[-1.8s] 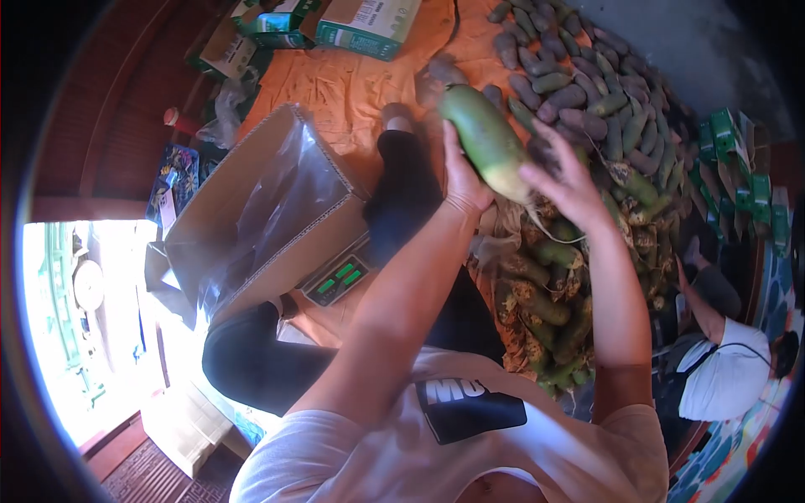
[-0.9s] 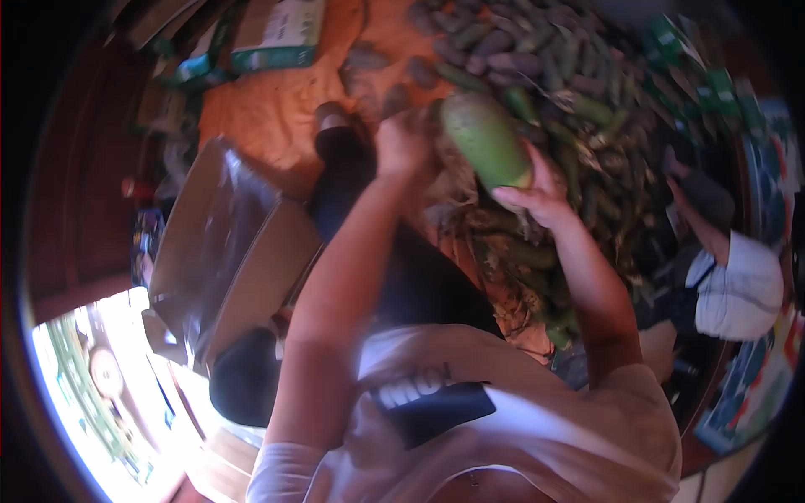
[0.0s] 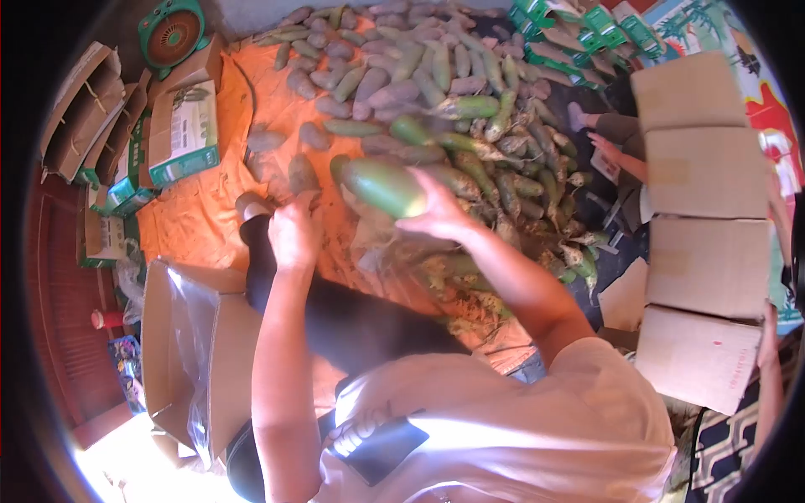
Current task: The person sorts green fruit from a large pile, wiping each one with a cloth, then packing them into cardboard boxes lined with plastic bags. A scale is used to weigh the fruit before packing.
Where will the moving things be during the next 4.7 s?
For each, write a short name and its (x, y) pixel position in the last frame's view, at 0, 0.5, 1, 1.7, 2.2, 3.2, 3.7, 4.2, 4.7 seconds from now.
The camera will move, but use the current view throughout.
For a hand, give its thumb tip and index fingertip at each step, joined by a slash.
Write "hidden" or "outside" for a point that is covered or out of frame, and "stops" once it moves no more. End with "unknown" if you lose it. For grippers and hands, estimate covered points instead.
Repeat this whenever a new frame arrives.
plump green radish: (384, 187) (365, 146) (156, 204) (173, 368) (182, 369) (196, 373) (230, 359) hidden hidden
large plastic-lined cardboard box: (201, 358) (201, 358) (201, 358) (202, 359) (194, 366) (196, 382) (197, 382) (204, 381) (203, 365)
left hand: (316, 206)/(313, 190) (222, 305)/(206, 276) (177, 415)/(172, 401) (214, 427)/(206, 423) (210, 436)/(201, 433) (210, 447)/(199, 442) (208, 446)/(197, 443) (201, 442)/(195, 437) (197, 442)/(203, 434)
right hand: (399, 224)/(406, 167) (378, 182)/(388, 131) (198, 218)/(138, 173) (175, 363)/(161, 342) (177, 379)/(189, 360) (183, 375)/(201, 374) (229, 375)/(227, 365) (237, 380)/(232, 372) (158, 338)/(150, 330)

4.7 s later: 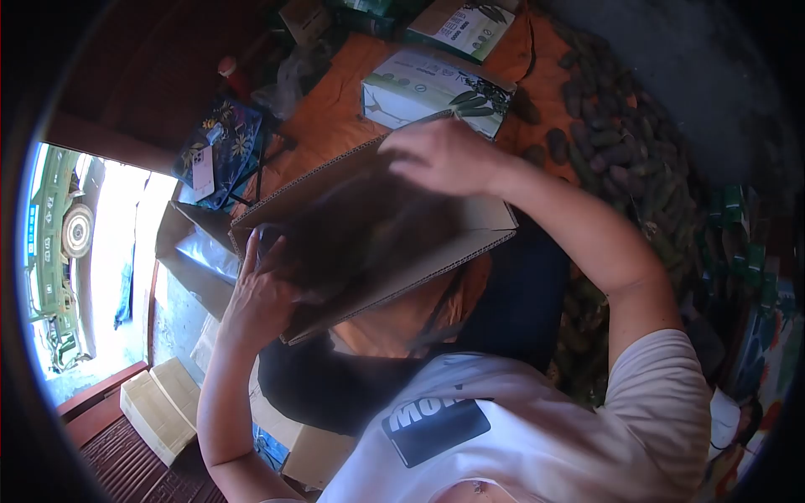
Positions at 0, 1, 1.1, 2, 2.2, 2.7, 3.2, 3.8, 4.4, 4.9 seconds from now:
white and green printed carton: (436, 94) (430, 104) (431, 104) (479, 77) (511, 49) (460, 19) stops
left hand: (290, 295)/(306, 293) (308, 279)/(315, 263) (309, 278)/(314, 263) (309, 279)/(316, 264) (305, 281)/(316, 262) (307, 272)/(319, 255) (288, 286)/(301, 279) (275, 267)/(269, 257) (287, 278)/(283, 265) (288, 280)/(280, 261)
right hand: (407, 170)/(397, 150) (497, 99)/(487, 109) (496, 99)/(486, 108) (556, 98)/(548, 94) (570, 85)/(558, 81) (488, 77)/(499, 81) (559, 289)/(561, 279) (571, 332)/(571, 327) (562, 243)/(564, 238) (564, 315)/(571, 302)

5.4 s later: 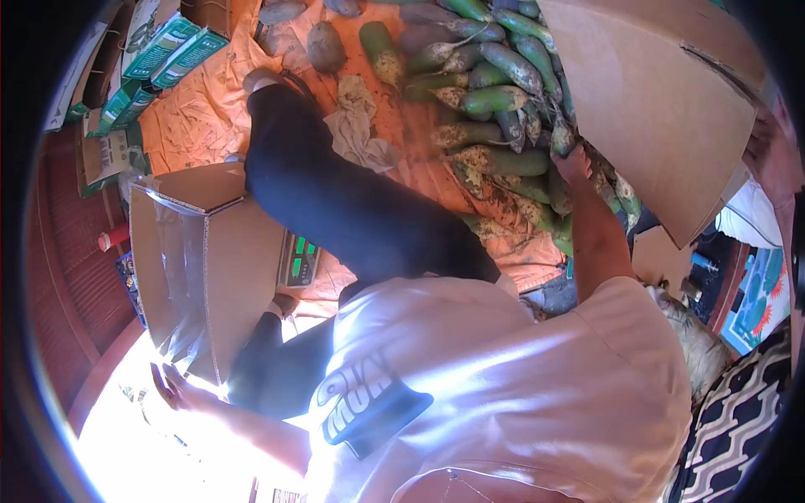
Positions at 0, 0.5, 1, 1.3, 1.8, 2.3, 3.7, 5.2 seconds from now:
long green radish with muddy root: (561, 170) (561, 170) (561, 170) (561, 170) (558, 169) (505, 94) (299, 51) (398, 123)
dirty white cloth: (357, 123) (357, 123) (357, 123) (357, 123) (357, 123) (357, 123) (344, 135) (340, 74)
left hand: (164, 366)/(153, 363) (153, 352)/(141, 352) (159, 346)/(147, 347) (163, 347)/(149, 346) (154, 362)/(137, 366) (428, 159)/(404, 74) (214, 70)/(253, 45) (320, 66)/(369, 51)
right hand: (551, 154)/(578, 145) (721, 157)/(727, 139) (571, 70)/(586, 55) (561, 143)/(577, 129) (551, 158)/(574, 143) (541, 56)/(520, 62) (364, 152)/(343, 139) (376, 98)/(363, 84)

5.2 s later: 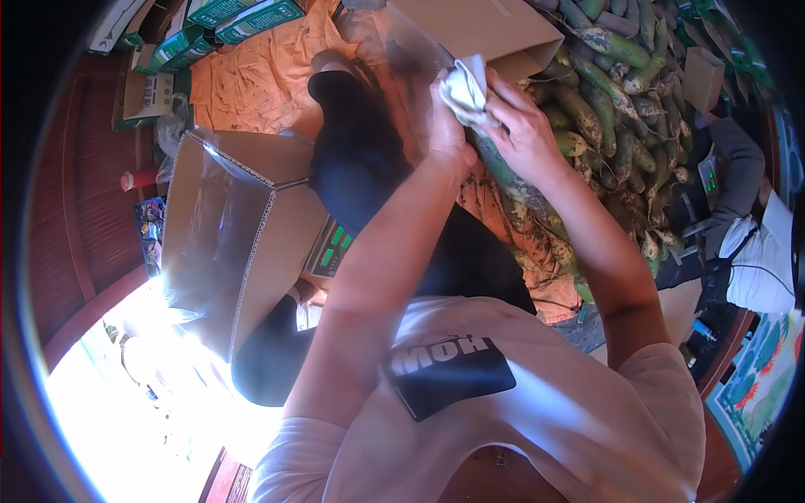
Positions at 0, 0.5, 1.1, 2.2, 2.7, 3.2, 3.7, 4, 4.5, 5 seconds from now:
long green radish with muddy root: (497, 153) (480, 120) (440, 95) (419, 72) (503, 85) (498, 128) (486, 15) hidden (171, 274) (241, 247)
dirty white cloth: (467, 93) (511, 174) (486, 108) (521, 195) stops
left hand: (429, 72)/(476, 72) (423, 63)/(454, 71) (370, 60)/(414, 53) (367, 56)/(407, 39) (411, 48)/(448, 48) (437, 69)/(445, 71) (453, 94)/(425, 57) (178, 288)/(163, 259) (228, 316)/(232, 311) (229, 340)/(234, 329)
right hand: (482, 123)/(476, 106) (535, 198)/(521, 189) (480, 136)/(493, 107) (557, 122)/(548, 104) (524, 140)/(505, 74) (541, 166)/(501, 124) (544, 28)/(485, 34) unknown

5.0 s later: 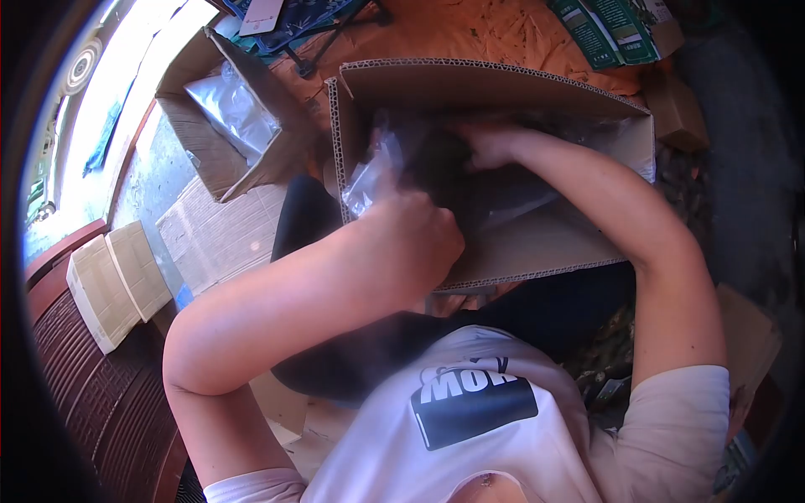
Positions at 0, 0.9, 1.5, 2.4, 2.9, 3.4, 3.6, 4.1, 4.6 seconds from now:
long green radish with muddy root: (443, 153) (484, 156) hidden hidden hidden hidden hidden hidden hidden
dirty white cloth: (560, 322) (560, 322) (560, 322) (560, 322) (560, 322) (566, 314) (569, 323) (659, 319) (644, 304)
large plastic-lined cardboard box: (491, 170) (477, 183) (464, 155) (466, 143) (491, 149) (487, 154) stops
left hand: (412, 270)/(420, 258) (386, 243)/(390, 236) (378, 208)/(387, 189) (401, 224)/(408, 201) (497, 195)/(473, 184) (651, 258)/(667, 225) (679, 314)/(695, 302) (626, 342)/(638, 311) (665, 287)/(662, 272)
right hand: (467, 165)/(437, 123) (508, 180)/(524, 170) (662, 331)/(656, 329) (628, 332)/(635, 335) (625, 352)/(632, 349) (577, 332)/(591, 328) (599, 322)/(604, 319) (693, 344)/(690, 333) (679, 346)/(676, 344)

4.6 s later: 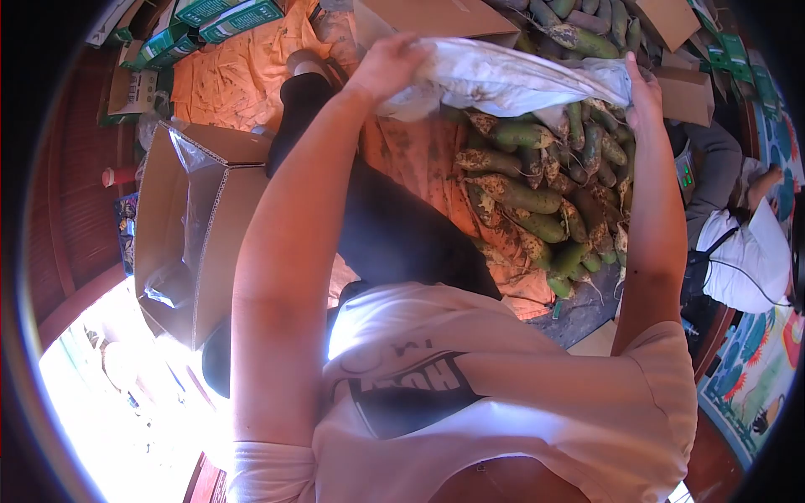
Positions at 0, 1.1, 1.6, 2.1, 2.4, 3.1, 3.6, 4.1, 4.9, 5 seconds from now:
dirty white cloth: (503, 78) (501, 148) (510, 106) (494, 117) (479, 115) (510, 128) (481, 119) (624, 155) (610, 289) (602, 291)
left hand: (429, 49)/(422, 43) (470, 112)/(461, 99) (509, 64)/(497, 56) (482, 80)/(472, 74) (468, 65)/(467, 65) (447, 110)/(448, 118) (443, 73)/(437, 70) (390, 58)/(398, 64) (381, 61)/(387, 49) (378, 62)/(385, 50)
right hand: (626, 56)/(628, 60) (508, 121)/(512, 115) (540, 71)/(531, 47) (494, 85)/(492, 74) (474, 69)/(476, 67) (437, 120)/(445, 122) (493, 87)/(498, 76) (733, 166)/(734, 159) (671, 303)/(664, 297) (653, 312)/(646, 309)

